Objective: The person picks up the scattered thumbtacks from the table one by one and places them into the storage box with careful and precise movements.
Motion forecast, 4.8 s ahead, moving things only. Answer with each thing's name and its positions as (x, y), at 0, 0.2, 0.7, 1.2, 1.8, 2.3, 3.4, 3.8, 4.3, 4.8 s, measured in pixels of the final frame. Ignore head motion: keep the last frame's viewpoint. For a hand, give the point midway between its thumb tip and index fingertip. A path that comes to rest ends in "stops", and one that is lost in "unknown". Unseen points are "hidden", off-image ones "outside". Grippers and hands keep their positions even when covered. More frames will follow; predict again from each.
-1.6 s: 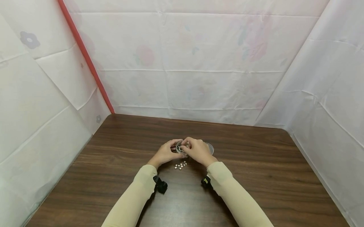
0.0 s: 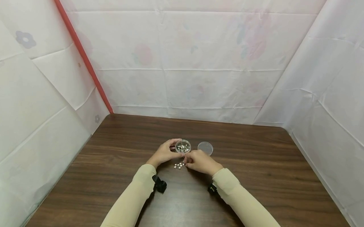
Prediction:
silver thumbtack: (185, 164) (186, 164) (185, 164) (186, 164) (186, 163) (185, 152) hidden hidden hidden hidden
right hand: (181, 165) (181, 165) (182, 165) (182, 165) (182, 164) (180, 153) (179, 154) (180, 160) stops

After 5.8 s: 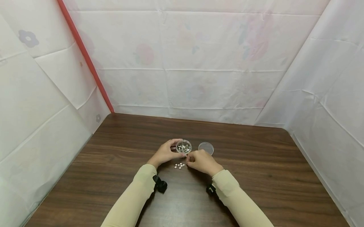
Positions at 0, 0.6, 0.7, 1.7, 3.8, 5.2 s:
silver thumbtack: (187, 163) (188, 156) (188, 155) (184, 147) hidden hidden
silver thumbtack: (184, 165) (184, 165) (184, 165) (184, 165) (183, 165) (188, 155)
right hand: (182, 165) (184, 158) (183, 157) (179, 148) (179, 166) (183, 156)

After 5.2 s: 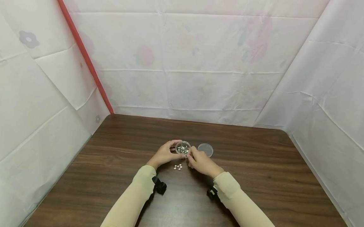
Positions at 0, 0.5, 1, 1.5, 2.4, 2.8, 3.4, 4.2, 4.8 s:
silver thumbtack: (188, 156) (185, 152) (197, 173) (197, 173) (195, 172) (194, 169) (188, 151) (183, 148) hidden
right hand: (183, 157) (180, 152) (181, 154) (186, 167) (191, 173) (189, 169) (183, 152) (179, 150) (179, 162)

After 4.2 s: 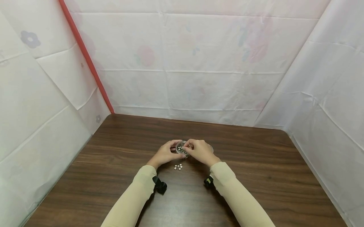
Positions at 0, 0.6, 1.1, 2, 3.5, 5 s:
silver thumbtack: (181, 166) (181, 166) (181, 167) (181, 167) (185, 151) hidden
right hand: (179, 150) (179, 162) (177, 168) (177, 169) (180, 152) (177, 165)

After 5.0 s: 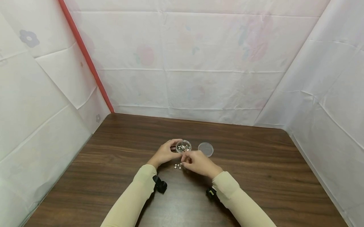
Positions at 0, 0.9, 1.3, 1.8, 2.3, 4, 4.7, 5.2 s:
silver thumbtack: (180, 168) (180, 168) (180, 168) (182, 168) (185, 157) hidden hidden hidden

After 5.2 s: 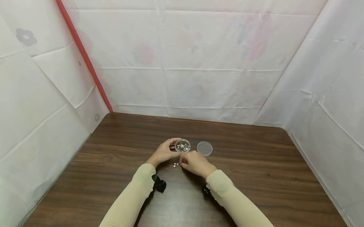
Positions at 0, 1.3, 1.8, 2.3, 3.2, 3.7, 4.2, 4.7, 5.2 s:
silver thumbtack: (180, 164) (185, 151) (183, 146) (182, 148) hidden hidden hidden hidden hidden
right hand: (176, 165) (181, 153) (179, 149) (178, 150) (176, 164) (172, 166) (170, 165) (170, 167) (173, 164)

